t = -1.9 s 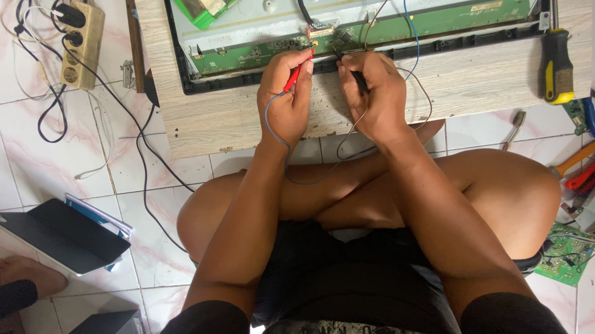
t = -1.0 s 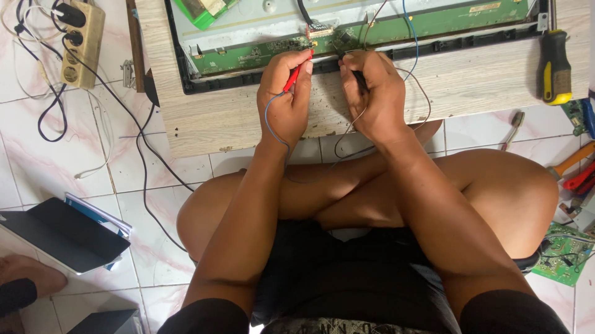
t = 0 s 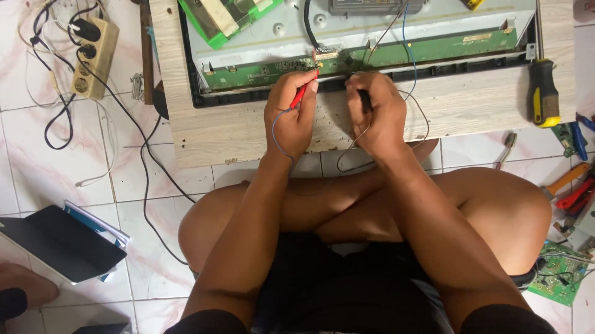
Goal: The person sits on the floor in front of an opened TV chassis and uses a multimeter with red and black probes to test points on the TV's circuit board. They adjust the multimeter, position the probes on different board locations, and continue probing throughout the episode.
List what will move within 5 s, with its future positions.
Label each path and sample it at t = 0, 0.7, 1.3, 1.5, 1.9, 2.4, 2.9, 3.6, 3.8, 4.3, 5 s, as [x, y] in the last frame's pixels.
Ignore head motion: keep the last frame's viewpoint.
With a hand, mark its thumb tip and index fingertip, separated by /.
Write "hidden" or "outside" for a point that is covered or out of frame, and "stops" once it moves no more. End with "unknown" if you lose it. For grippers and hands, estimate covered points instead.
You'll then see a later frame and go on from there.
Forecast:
red multimeter probe: [301, 92] [297, 90] [283, 89] [292, 90] [296, 97] [299, 95] [289, 82] [294, 89] [296, 87] [300, 85] [302, 87]
left hand: [313, 86]/[313, 75] [310, 82]/[309, 73] [290, 78]/[298, 59] [300, 81]/[308, 61] [308, 82]/[318, 63] [313, 83]/[319, 56] [306, 78]/[304, 48] [307, 79]/[310, 61] [312, 80]/[307, 62] [313, 79]/[308, 70] [315, 81]/[311, 70]

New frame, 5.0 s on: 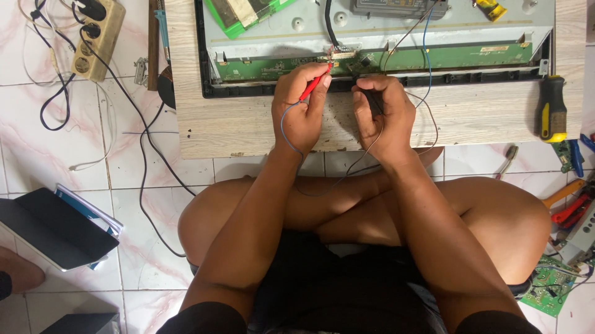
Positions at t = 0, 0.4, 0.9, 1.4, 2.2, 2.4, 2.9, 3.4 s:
right hand: [359, 92]/[365, 83] [356, 88]/[361, 82] [354, 89]/[359, 81] [353, 89]/[357, 81] [362, 84]/[367, 78] [363, 82]/[367, 75] stops

